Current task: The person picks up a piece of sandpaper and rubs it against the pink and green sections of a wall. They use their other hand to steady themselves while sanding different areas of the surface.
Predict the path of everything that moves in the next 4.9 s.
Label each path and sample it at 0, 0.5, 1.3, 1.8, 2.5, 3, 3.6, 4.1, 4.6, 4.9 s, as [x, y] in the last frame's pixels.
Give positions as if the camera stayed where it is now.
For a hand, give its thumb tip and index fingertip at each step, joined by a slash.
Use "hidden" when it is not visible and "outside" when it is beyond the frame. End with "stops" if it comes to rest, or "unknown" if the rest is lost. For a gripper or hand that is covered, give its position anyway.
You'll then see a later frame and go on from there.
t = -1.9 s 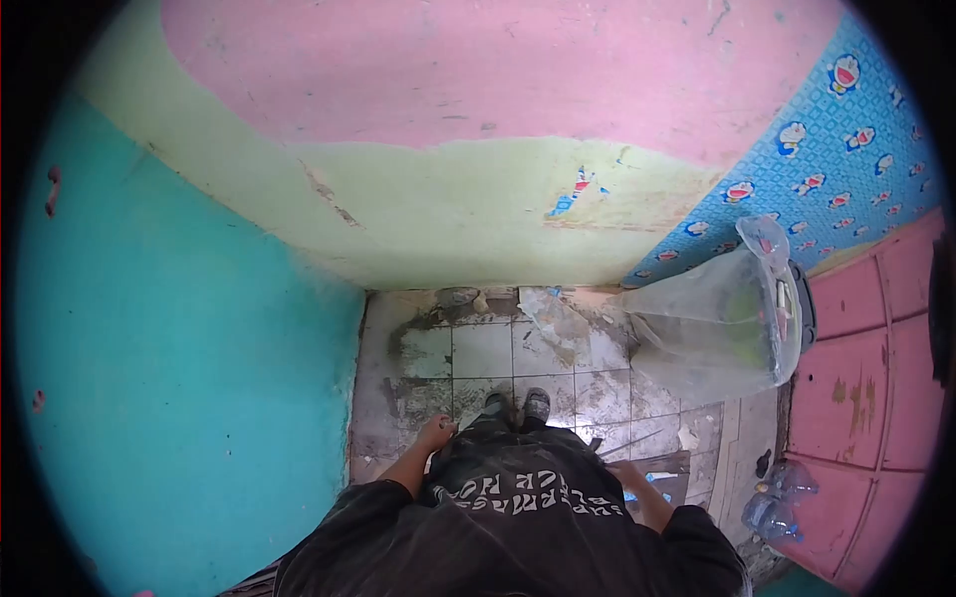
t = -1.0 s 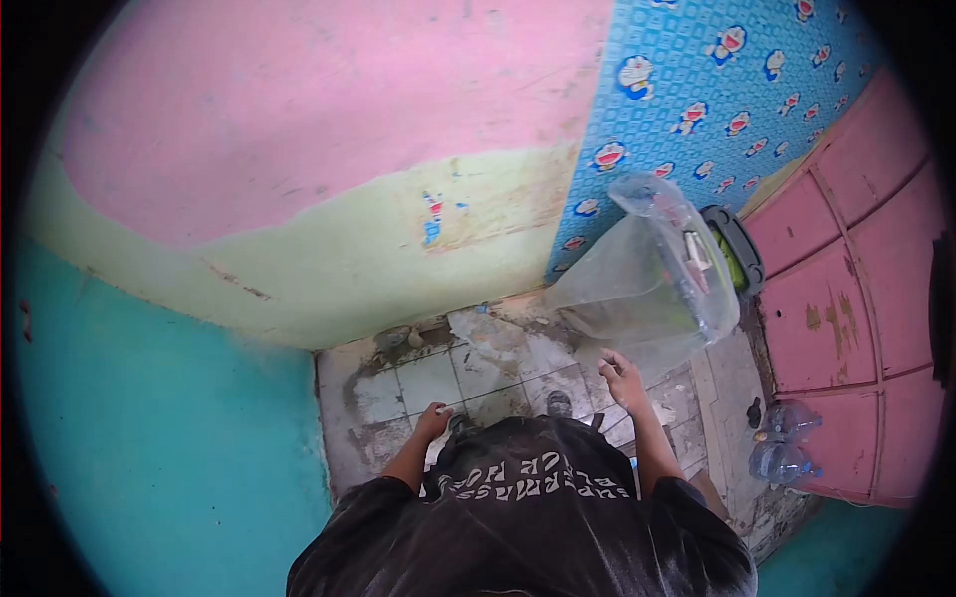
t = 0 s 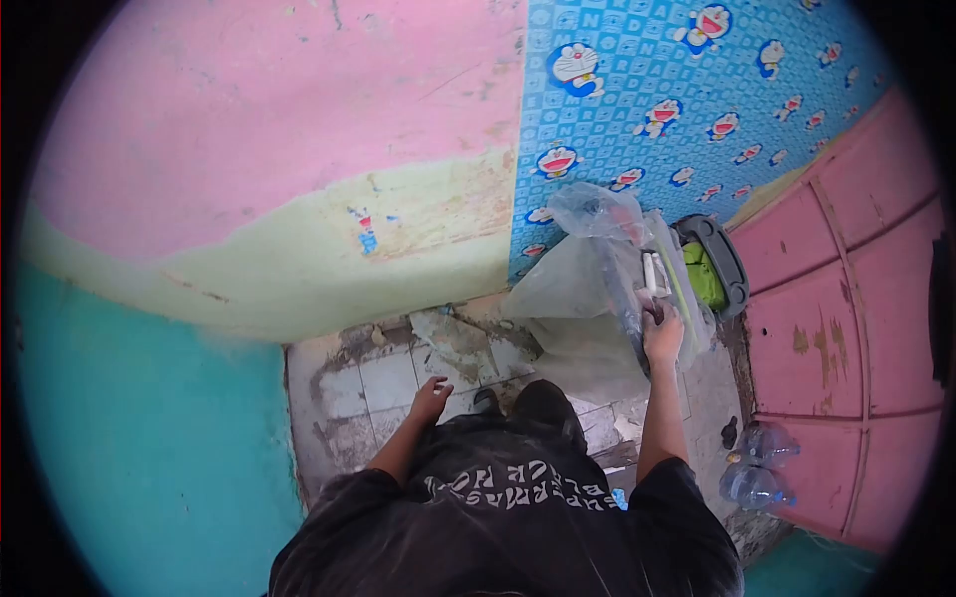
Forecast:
folded piece of sandpaper: [651, 306] [667, 291] [486, 216] [325, 174] [177, 124] [140, 178] [97, 174] [98, 179] [93, 201] [88, 199]
left hand: [453, 388]/[445, 380] [476, 388]/[466, 381] [399, 394]/[392, 388] [311, 402]/[308, 396] [231, 343]/[231, 338] [155, 294]/[149, 285] [113, 267]/[100, 266] [119, 259]/[107, 258] stops
right hand: [648, 312]/[656, 302] [663, 301]/[665, 303] [498, 230]/[499, 211] [332, 185]/[334, 164] [190, 136]/[176, 133] [152, 171]/[143, 173] [109, 187]/[100, 193] [107, 178]/[98, 172] [101, 195]/[95, 196] [98, 195]/[90, 201]

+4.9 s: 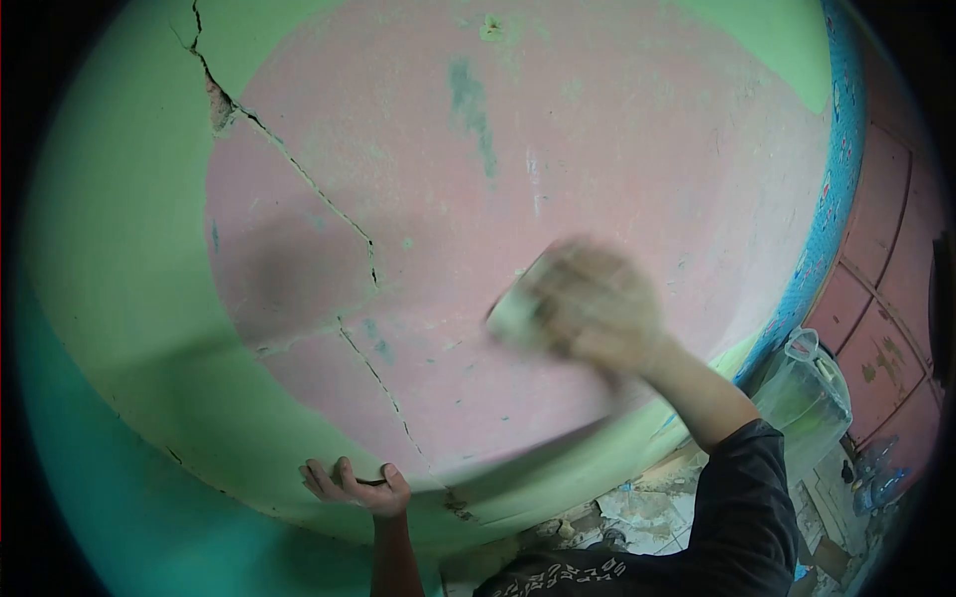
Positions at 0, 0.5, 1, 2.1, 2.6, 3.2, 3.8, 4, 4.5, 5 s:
folded piece of sandpaper: [523, 306] [508, 339] [523, 313] [520, 144] [505, 39] [580, 122] [702, 156] [669, 246] [727, 285] [744, 264]
left hand: [382, 464]/[337, 455] [383, 463]/[339, 455] [384, 464]/[341, 455] [347, 398]/[315, 362] [349, 392]/[321, 358] [387, 407]/[353, 373] [449, 419]/[415, 393] [477, 416]/[442, 390] [607, 378]/[585, 359] [631, 377]/[610, 356]
right hand: [555, 312]/[555, 313] [568, 261]/[572, 243] [567, 290]/[554, 265] [523, 212]/[512, 200] [497, 128]/[495, 116] [587, 165]/[600, 147] [675, 199]/[677, 186] [689, 251]/[678, 230] [746, 275]/[748, 272] [748, 269]/[748, 260]

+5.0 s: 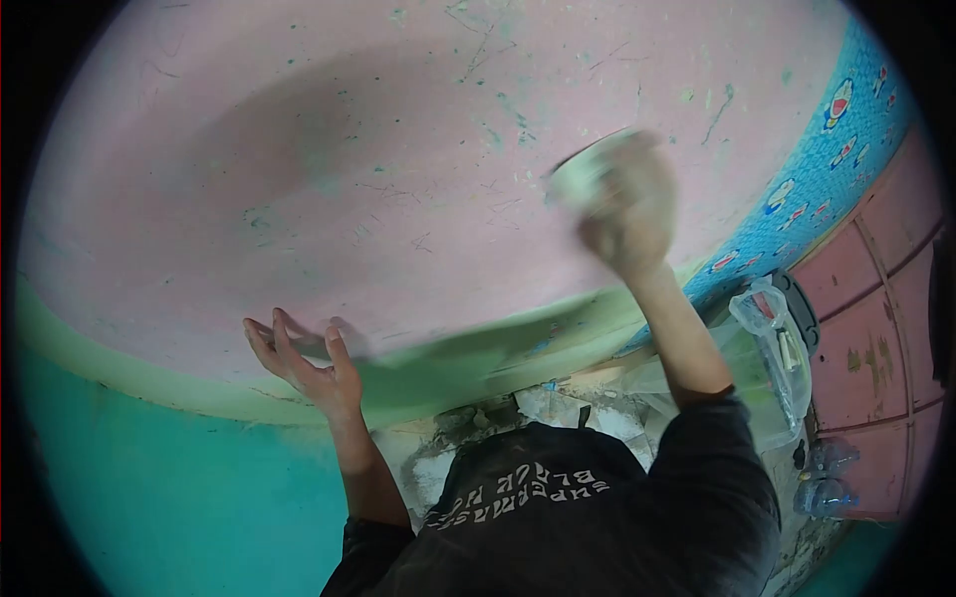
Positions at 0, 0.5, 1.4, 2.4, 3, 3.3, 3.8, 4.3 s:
folded piece of sandpaper: [589, 170] [681, 179] [582, 194] [666, 167] [524, 203] [411, 233] [346, 237] [310, 247]
left hand: [326, 328]/[274, 309] [347, 322]/[290, 309] [354, 319]/[295, 311] [340, 342]/[289, 334] [264, 368]/[222, 365] [225, 370]/[187, 369] [236, 375]/[196, 367] [239, 375]/[202, 368]
right hand: [601, 180]/[596, 164] [660, 198]/[666, 188] [614, 197]/[622, 183] [642, 189]/[646, 174] [502, 224]/[518, 204] [411, 254]/[391, 247] [339, 260]/[325, 250] [306, 275]/[281, 275]

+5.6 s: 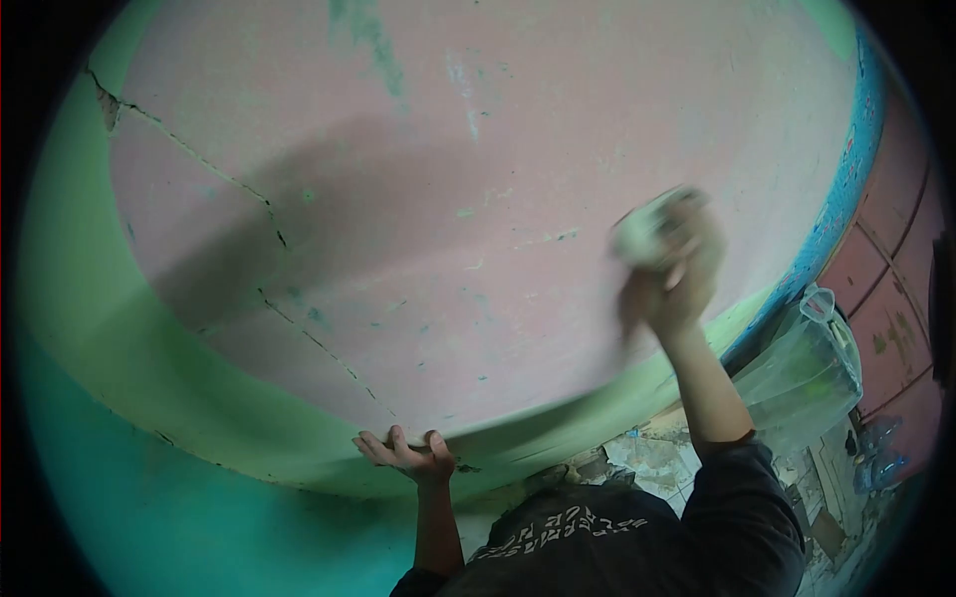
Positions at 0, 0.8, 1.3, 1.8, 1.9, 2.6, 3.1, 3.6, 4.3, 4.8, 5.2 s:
folded piece of sandpaper: [648, 230] [713, 237] [790, 210] [823, 193] [819, 195] [811, 194] [805, 202] [810, 165] [666, 164] [664, 24] [564, 87]
left hand: [423, 436]/[388, 425] [470, 420]/[408, 426] [612, 358]/[561, 363] [644, 340]/[597, 348] [643, 338]/[597, 348] [661, 326]/[611, 341] [659, 331]/[614, 342] [594, 379]/[553, 368] [425, 404]/[365, 386] [385, 393]/[328, 376] [374, 387]/[312, 362]
right hand: [650, 241]/[654, 236] [737, 227]/[741, 215] [797, 216]/[798, 209] [822, 204]/[823, 192] [824, 203]/[821, 189] [816, 193]/[819, 185] [808, 206]/[808, 197] [817, 175]/[816, 160] [702, 167]/[702, 167] [671, 58]/[677, 49] [615, 65]/[605, 57]

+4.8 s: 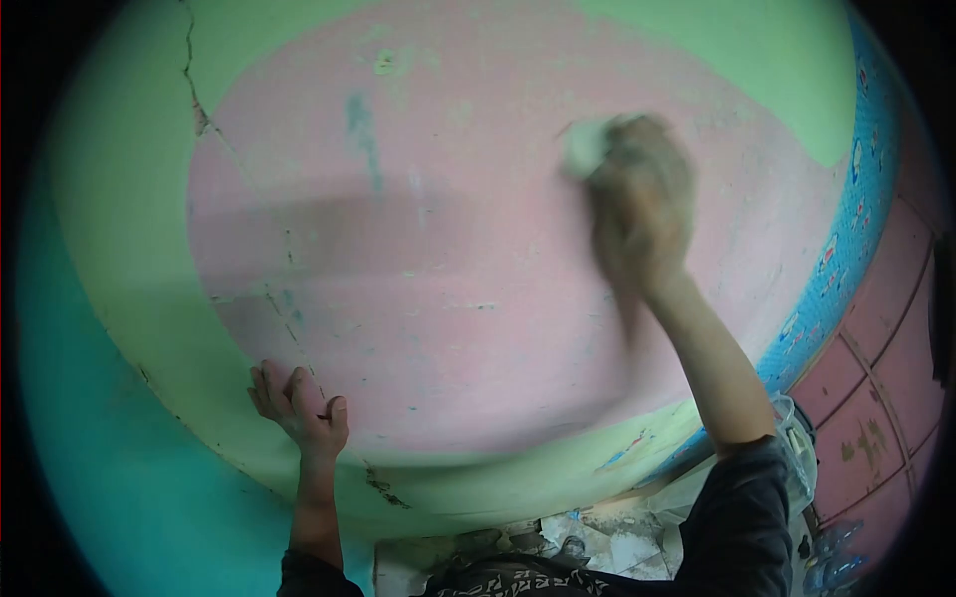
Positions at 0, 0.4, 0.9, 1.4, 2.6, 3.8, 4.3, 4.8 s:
folded piece of sandpaper: [595, 146] [493, 197] [597, 22] [671, 22] [724, 82] [764, 271] [758, 306] [788, 307]
left hand: [336, 394]/[296, 366] [327, 383]/[288, 349] [319, 218]/[322, 138] [320, 187]/[318, 112] [331, 208]/[316, 137] [567, 399]/[547, 370] [617, 394]/[589, 379] [627, 392]/[602, 380]
right hand: [596, 175]/[599, 168] [539, 182]/[523, 178] [593, 64]/[598, 58] [679, 51]/[670, 26] [722, 108]/[733, 87] [767, 284]/[768, 278] [764, 316]/[765, 311] [783, 317]/[786, 309]

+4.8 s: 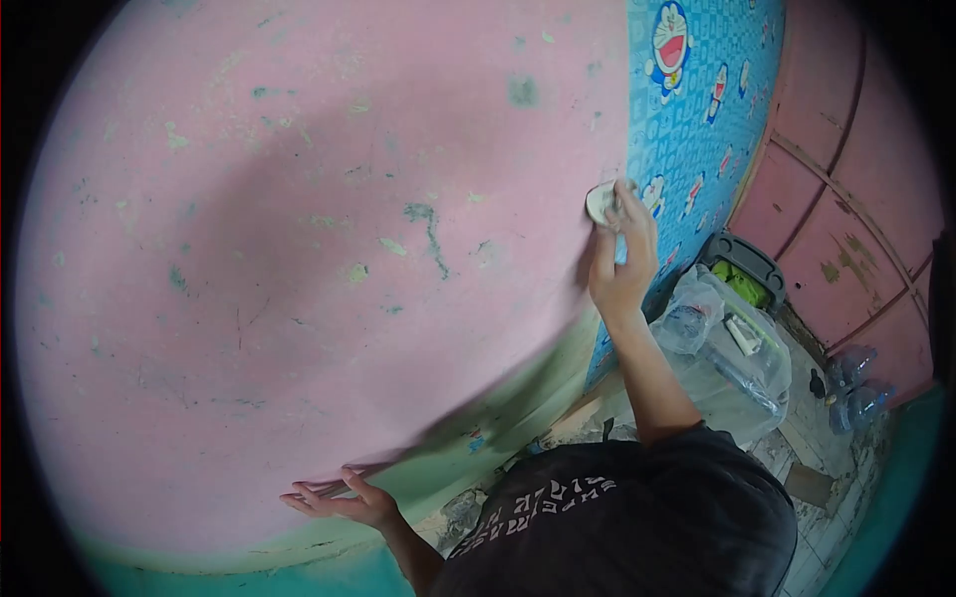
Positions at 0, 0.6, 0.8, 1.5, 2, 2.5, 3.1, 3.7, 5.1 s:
folded piece of sandpaper: [605, 203] [549, 262] [472, 321] [262, 432] [201, 487] [173, 447] [154, 452] [190, 523] [149, 547]
left hand: [341, 470]/[291, 484] [340, 486]/[289, 489] [306, 508]/[262, 508] [246, 553]/[211, 544] [249, 550]/[213, 544] [264, 555]/[228, 545] [276, 563]/[239, 557] [241, 576]/[216, 571] unknown
right hand: [599, 227]/[598, 211] [548, 282]/[544, 269] [489, 332]/[473, 324] [279, 444]/[258, 443] [212, 485]/[196, 490] [195, 463]/[176, 465] [176, 456]/[163, 469] [204, 526]/[193, 532] [163, 556]/[158, 558]

